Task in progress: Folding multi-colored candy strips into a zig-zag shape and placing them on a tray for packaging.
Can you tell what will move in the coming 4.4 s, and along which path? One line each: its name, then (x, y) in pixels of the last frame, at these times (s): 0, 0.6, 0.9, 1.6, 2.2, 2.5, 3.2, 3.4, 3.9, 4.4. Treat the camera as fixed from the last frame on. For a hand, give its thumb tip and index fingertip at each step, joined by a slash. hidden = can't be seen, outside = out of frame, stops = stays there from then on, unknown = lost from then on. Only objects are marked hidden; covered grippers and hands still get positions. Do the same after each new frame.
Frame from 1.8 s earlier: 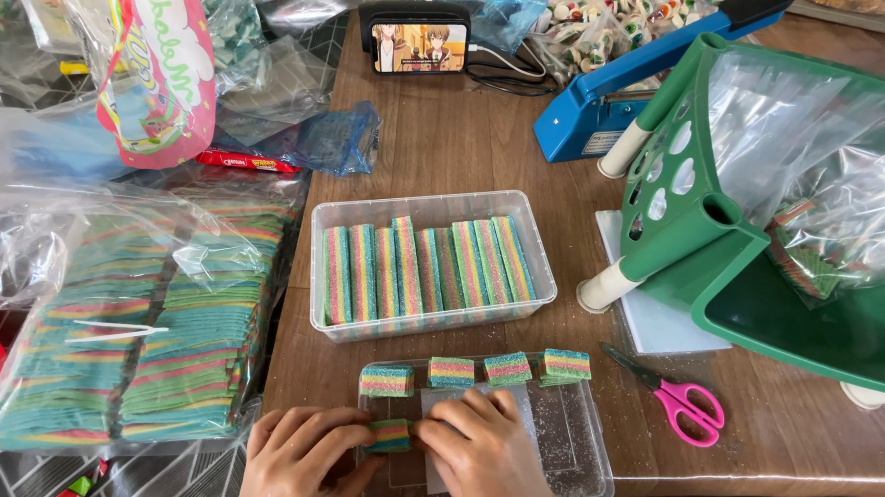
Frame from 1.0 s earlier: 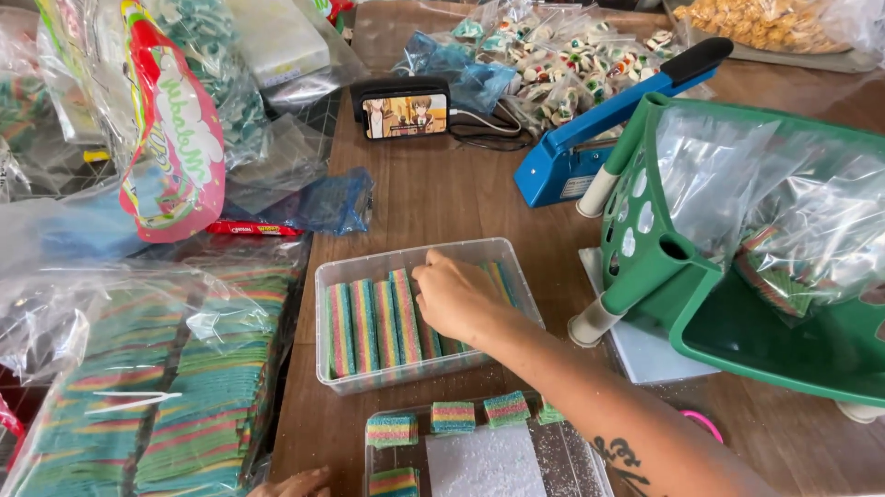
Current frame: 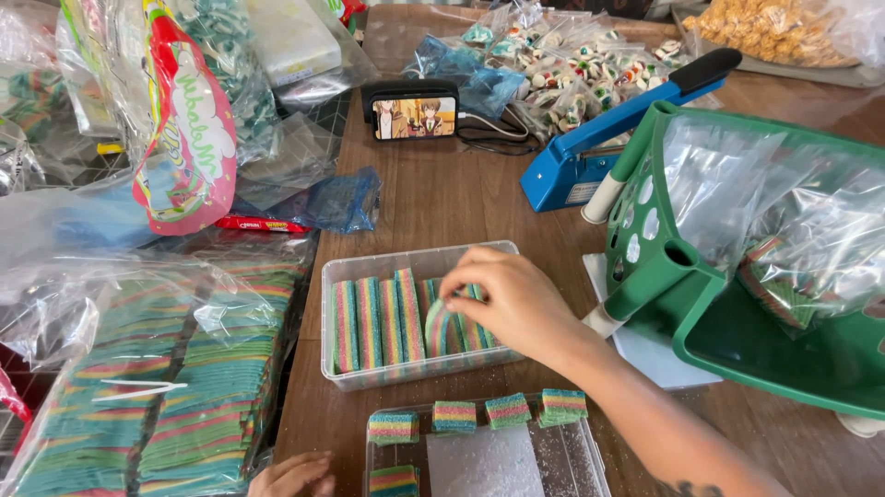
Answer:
rainbow candy strips: (441, 323) (541, 467) (540, 474) (578, 467) (561, 417) (566, 447) outside outside outside outside
left hand: (335, 473)/(336, 466) (544, 465)/(530, 439) (547, 471)/(527, 447) (545, 496)/(544, 473) (528, 476)/(522, 456) outside/(556, 490) outside outside outside outside
right hand: (448, 300)/(444, 300) (552, 441)/(552, 425) (553, 449)/(554, 438) (607, 447)/(605, 441) (620, 392)/(622, 384) (610, 446)/(617, 433) outside outside outside outside

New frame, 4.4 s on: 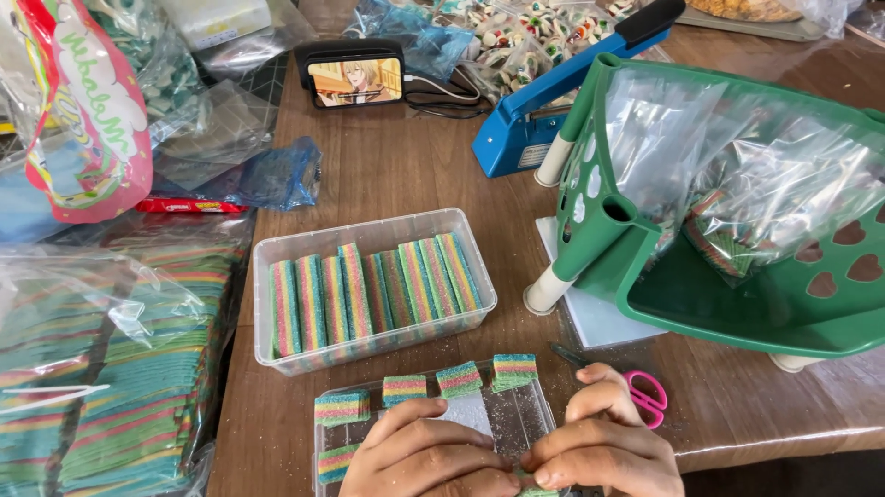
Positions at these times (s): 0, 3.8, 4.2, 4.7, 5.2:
rainbow candy strips: (532, 486) (498, 452) (517, 466) (475, 479) (442, 490)
pink-handled scissors: (631, 388) (629, 451) (633, 394) stops
left hand: (496, 468)/(520, 481) (504, 434)/(502, 436) (501, 461)/(513, 458) (453, 468)/(459, 466) (420, 491)/(436, 478)
right hand: (572, 459)/(547, 469) (631, 475)/(634, 461) (578, 465)/(572, 415) (475, 464)/(486, 487) (442, 485)/outside

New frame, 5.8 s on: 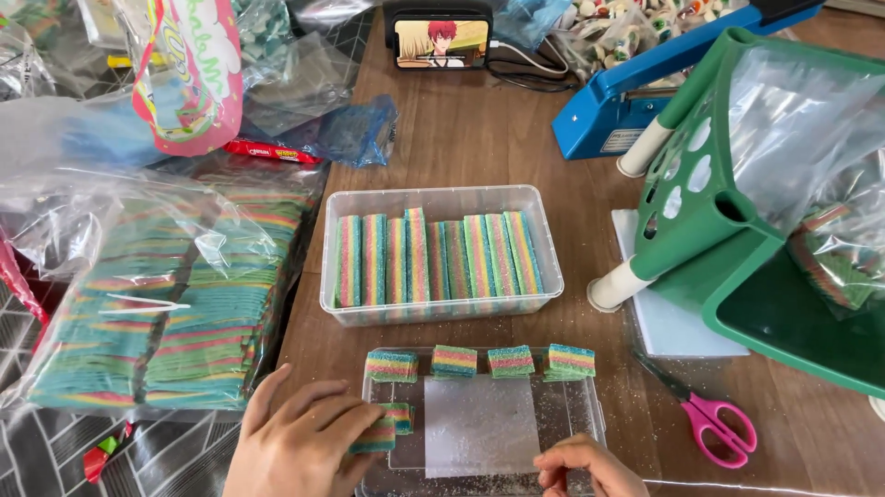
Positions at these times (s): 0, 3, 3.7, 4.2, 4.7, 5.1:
left hand: (364, 452)/(373, 415) (364, 421)/(355, 387) (354, 433)/(351, 393) (350, 397)/(358, 367) (364, 411)/(387, 381) (364, 396)/(372, 375)

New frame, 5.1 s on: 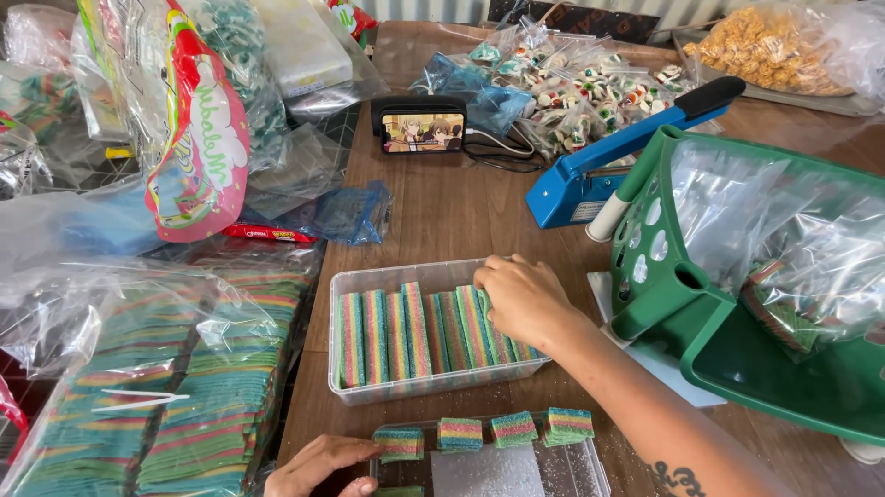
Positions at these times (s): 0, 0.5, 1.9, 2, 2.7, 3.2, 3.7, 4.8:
rainbow candy strips: (495, 327) (499, 326) (572, 492) outside (580, 488) (582, 448) (581, 443) outside
left hand: (378, 473)/(383, 450) (376, 469)/(381, 447) outside/(555, 478) outside/(560, 481) (533, 492)/(541, 493) (530, 494)/(523, 452) outside/(546, 473) outside
right hand: (498, 311)/(482, 291) (505, 297)/(501, 300) (582, 492)/(568, 472) (587, 490)/(573, 489) (631, 468)/(627, 460) (658, 432)/(651, 418) (659, 440)/(659, 426) outside

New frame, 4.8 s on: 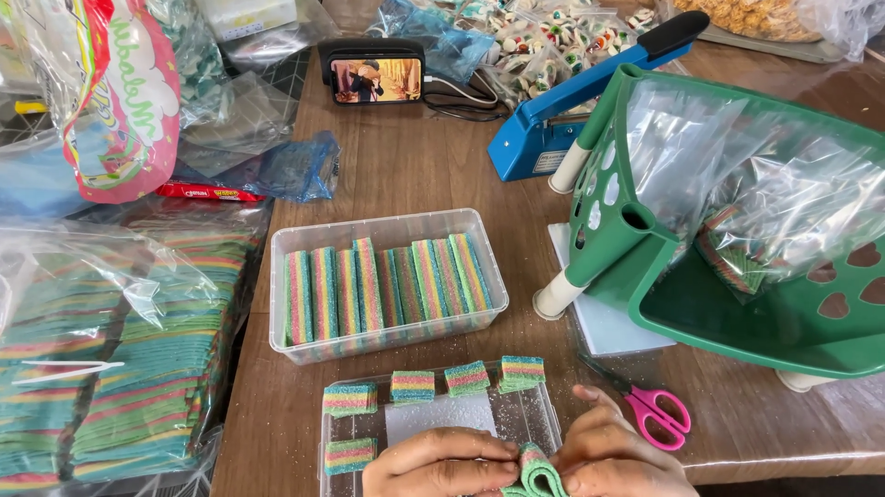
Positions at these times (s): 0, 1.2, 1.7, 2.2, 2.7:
left hand: (509, 488)/(520, 470) (488, 483)/(514, 485) (490, 489)/(516, 494) (491, 483)/outside (512, 479)/(544, 480)
right hand: (573, 488)/(565, 484) (575, 489)/(572, 487) (564, 495)/outside stops

